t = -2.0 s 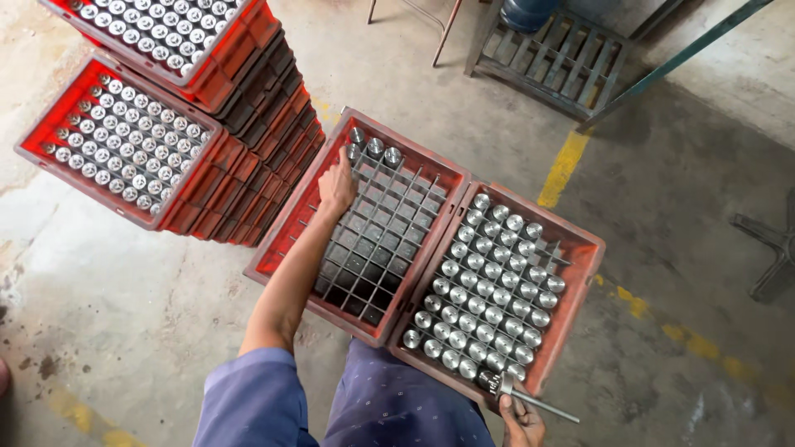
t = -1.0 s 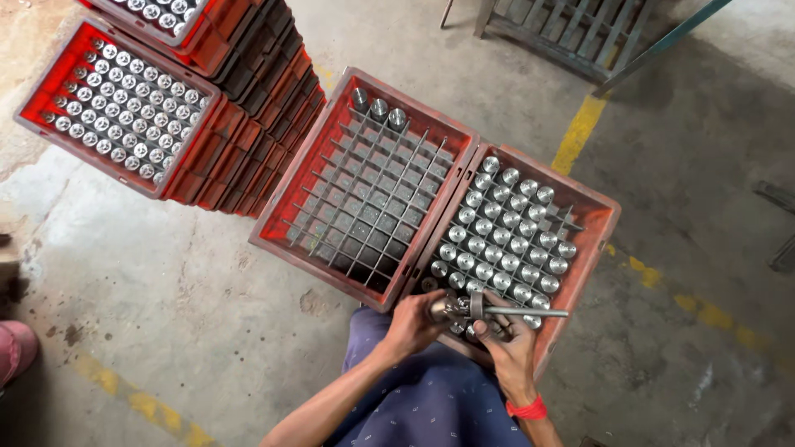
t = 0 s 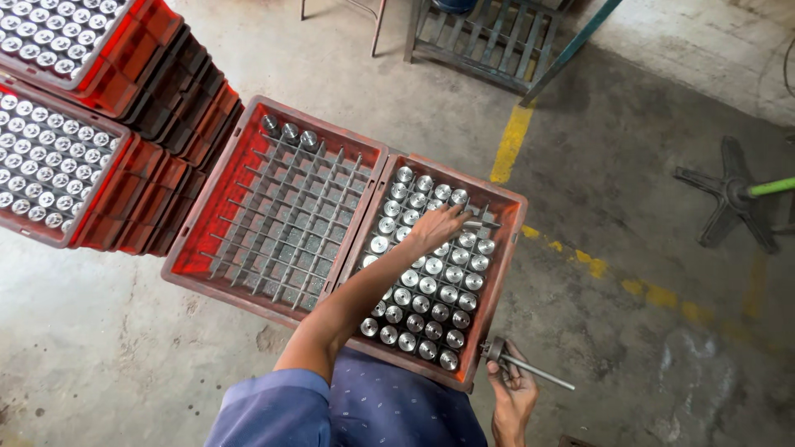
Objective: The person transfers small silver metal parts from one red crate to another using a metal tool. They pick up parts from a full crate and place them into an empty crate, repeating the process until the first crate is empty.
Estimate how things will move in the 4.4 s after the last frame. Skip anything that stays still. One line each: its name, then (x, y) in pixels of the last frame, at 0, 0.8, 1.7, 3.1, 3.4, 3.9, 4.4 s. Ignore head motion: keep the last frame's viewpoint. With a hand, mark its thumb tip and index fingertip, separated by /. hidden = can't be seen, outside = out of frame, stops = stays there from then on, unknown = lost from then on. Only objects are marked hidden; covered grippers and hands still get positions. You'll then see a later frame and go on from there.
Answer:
metal pin gauge tool with rod handle: (515, 361) (467, 366) (436, 316) (490, 361) (476, 362) (460, 340) (440, 330)
small silver cylindrical part: (308, 139) (315, 140) (385, 321) (479, 206) stops
small silver cylindrical part: (289, 132) (289, 132) (289, 132) (289, 132) (296, 135) (297, 198) (404, 336)
left hand: (468, 230)/(478, 206) (332, 149)/(318, 130) (389, 332)/(389, 315) (319, 166)/(311, 144) (306, 149)/(294, 126) (336, 208)/(336, 209) (410, 351)/(413, 322)
right hand: (488, 362)/(508, 342) (443, 362)/(461, 342) (414, 329)/(426, 302) (468, 361)/(480, 346) (455, 361)/(468, 347) (439, 347)/(452, 329) (421, 347)/(431, 316)

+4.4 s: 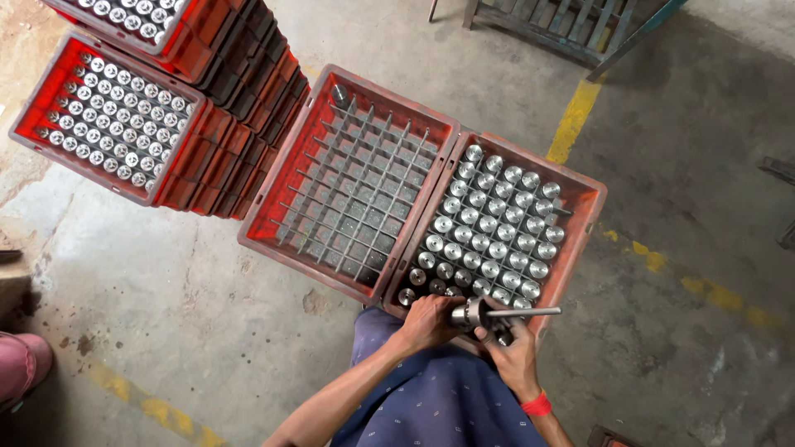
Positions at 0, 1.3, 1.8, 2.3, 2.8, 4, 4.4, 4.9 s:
metal pin gauge tool with rod handle: (497, 313) (540, 330) (514, 330) (513, 329) (503, 299) (555, 352) (483, 330) (456, 373)
small silver cylindrical part: (461, 315) (566, 216) stops
small silver cylindrical part: (339, 94) (339, 94) (344, 97) (331, 122) (457, 307) (577, 199) stops
left hand: (462, 330)/(467, 301) (504, 213)/(507, 201) (345, 111)/(338, 80) (358, 140)/(343, 116) (457, 318)/(459, 296) (533, 205)/(532, 185) (475, 296)/(478, 256) (388, 297)/(393, 272)
right hand: (477, 328)/(488, 298) (521, 330)/(530, 316) (492, 331)/(503, 315) (493, 327)/(505, 314) (482, 314)/(490, 287) (540, 354)/(546, 339) (461, 325)/(468, 330) (442, 349)/(429, 363)

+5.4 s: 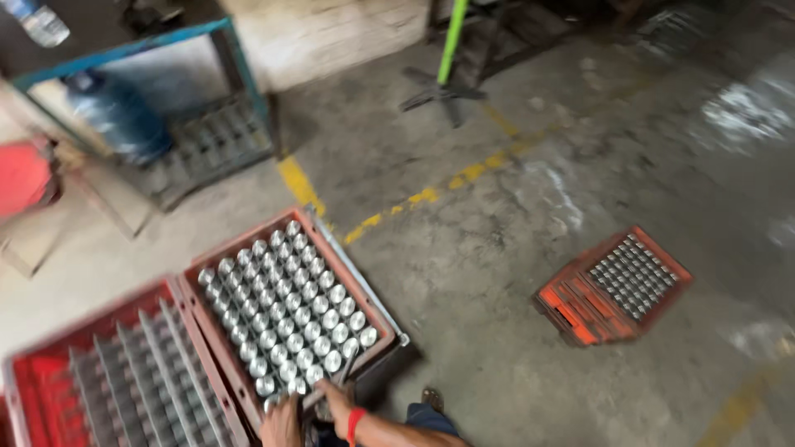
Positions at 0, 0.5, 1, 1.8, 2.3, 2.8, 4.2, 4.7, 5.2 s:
metal pin gauge tool with rod handle: (345, 370) (432, 300) (433, 313) (452, 337) (571, 347) (645, 293) (561, 314) (516, 314) (513, 293)
red plastic crate with dividers: (288, 317) (356, 340) (363, 343) (378, 325) (499, 345) (611, 297) (665, 270) hidden hidden
small silver cylindrical part: (284, 251) (291, 329) (292, 351) (326, 321) (456, 336) (574, 297) hidden hidden hidden
small silver cylindrical part: (277, 238) (271, 334) (272, 364) (310, 329) (444, 341) (567, 303) hidden hidden hidden
small silver cylindrical part: (301, 242) (285, 312) (281, 340) (306, 327) (444, 335) (566, 287) hidden hidden hidden
small silver cylindrical part: (293, 228) (265, 316) (263, 349) (289, 330) (431, 337) (560, 291) hidden hidden hidden
left hand: (311, 402)/(300, 374) (312, 391)/(279, 393) (257, 367)/(233, 398) (274, 405)/(272, 430) (420, 437)/outside (564, 341)/(544, 348) outside outside outside
right hand: (310, 364)/(306, 377) (422, 323)/(425, 322) (426, 332)/(436, 320) (443, 358)/(434, 329) (555, 360)/(558, 344) (633, 303)/(639, 299) (542, 320)/(548, 335) (508, 325)/(514, 328) (499, 310)/(509, 308)

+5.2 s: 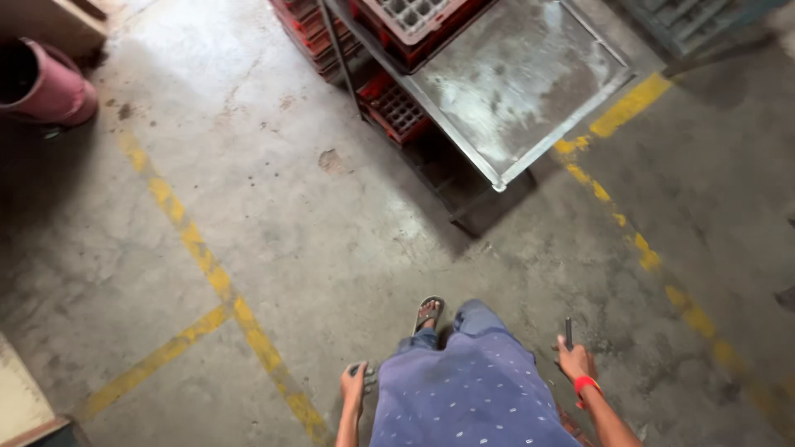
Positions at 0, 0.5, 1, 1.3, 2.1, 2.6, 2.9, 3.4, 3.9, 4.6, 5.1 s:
metal pin gauge tool with rod handle: (569, 338) (502, 197) (461, 37) (479, 58) (566, 188) (575, 194) (630, 172) (358, 5) outside (357, 38) (356, 44)
red plastic crate with dividers: (416, 15) (416, 15) outside outside (538, 95) (548, 119) (552, 85) stops
left hand: (364, 346)/(362, 348) (408, 213)/(407, 209) (378, 154)/(375, 152) (353, 39)/(338, 28) (450, 104)/(452, 79) (435, 96)/(428, 78) (360, 67)/(358, 65) (240, 0)/(242, 4) (159, 79)/(162, 87) outside outside
right hand: (546, 319)/(547, 335) (488, 168)/(471, 192) outside/(452, 32) (459, 42)/(455, 59) (549, 178)/(553, 188) (570, 175)/(583, 188) (615, 147)/(620, 165) outside/(342, 4) outside (336, 35)/(343, 50) (335, 35)/(338, 47)

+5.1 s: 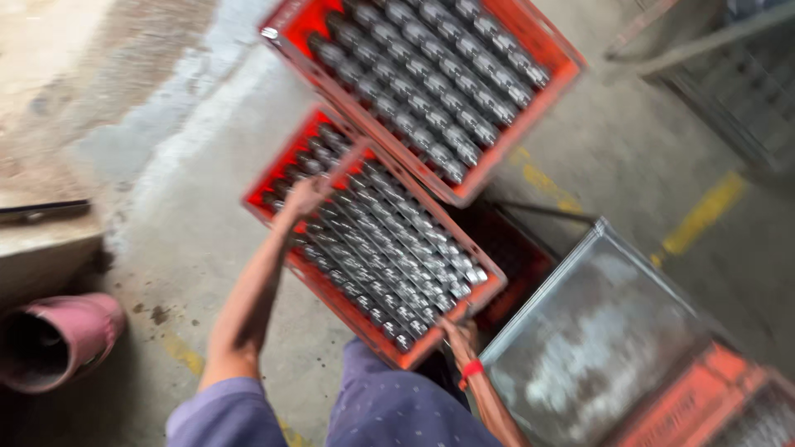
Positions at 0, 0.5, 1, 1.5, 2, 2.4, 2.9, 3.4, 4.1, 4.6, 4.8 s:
metal pin gauge tool with rod handle: (465, 330) (543, 402) (528, 437) (502, 425) outside outside outside (712, 443) (711, 439) (718, 434) outside
red plastic crate with dividers: (720, 410) (720, 410) (720, 410) (720, 410) (720, 410) (713, 433) (694, 410) (689, 416) (703, 434) outside outside
red plastic crate with dividers: (388, 255) (464, 345) (545, 361) (607, 365) (618, 379) (618, 379) (591, 341) (589, 339) (594, 344) (618, 374) (618, 374)
small silver cylindrical part: (477, 276) (571, 355) outside outside outside stops
small silver cylindrical part: (463, 262) (550, 343) (603, 426) outside outside stops
left hand: (336, 188)/(334, 181) (388, 280)/(381, 265) (559, 261)/(535, 243) (665, 314)/(654, 274) (634, 355)/(656, 322) (470, 365)/(450, 349) (482, 324)/(458, 306) (484, 316)/(461, 303) (482, 314)/(461, 305) (510, 331)/(497, 318) (555, 419)/(559, 405)
right hand: (437, 321)/(440, 326) (517, 401)/(517, 403) (512, 421)/(509, 420) (505, 394)/(490, 387) (531, 440)/(514, 430) outside (708, 446)/(707, 431) (686, 441)/(686, 432) (684, 440)/(684, 429) (712, 430)/(725, 421) outside

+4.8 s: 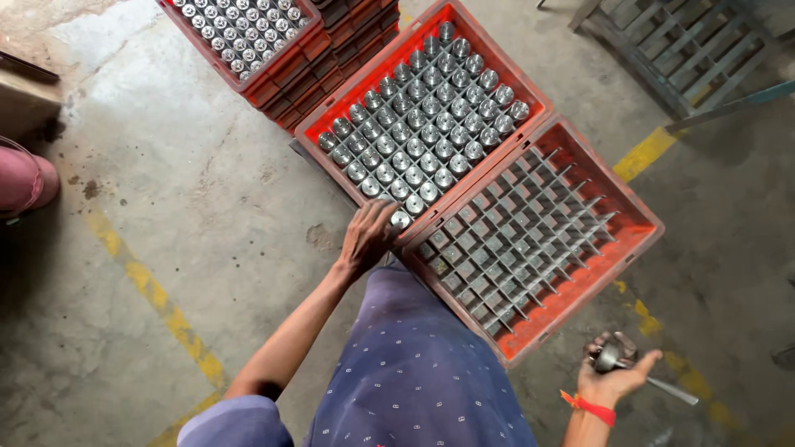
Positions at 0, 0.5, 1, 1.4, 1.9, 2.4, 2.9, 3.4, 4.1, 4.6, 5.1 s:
metal pin gauge tool with rod handle: (627, 370) (521, 298) (475, 307) (487, 301) (523, 299) (506, 303) (538, 308) (513, 295) (525, 296) (511, 317) (514, 312)
small silver cylindrical part: (400, 220) (400, 220) (404, 234) (416, 144) (473, 286) (480, 307) (453, 278) (429, 255) (429, 255) (429, 255) hidden
small silver cylindrical part: (415, 205) (415, 205) (415, 205) (415, 205) (415, 205) (415, 205) (415, 205) (415, 205) (473, 272) (478, 317) (440, 274)
left hand: (395, 224)/(396, 202) (401, 219)/(416, 216) (404, 251)/(415, 250) (406, 226)/(432, 209) (465, 306)/(468, 286) (467, 327)/(471, 304) (422, 283)/(432, 273) (405, 222)/(403, 207) (473, 281)/(475, 267) (477, 338)/(480, 310) (424, 273)/(442, 266)
right hand: (657, 349)/(615, 330) (497, 296)/(500, 277) (461, 302)/(468, 284) (467, 295)/(482, 278) (498, 310)/(512, 288) (487, 318)/(495, 293) (520, 312)/(528, 302) (493, 299)/(501, 287) (500, 305)/(516, 287) (496, 328)/(503, 309) (493, 318)/(504, 303)

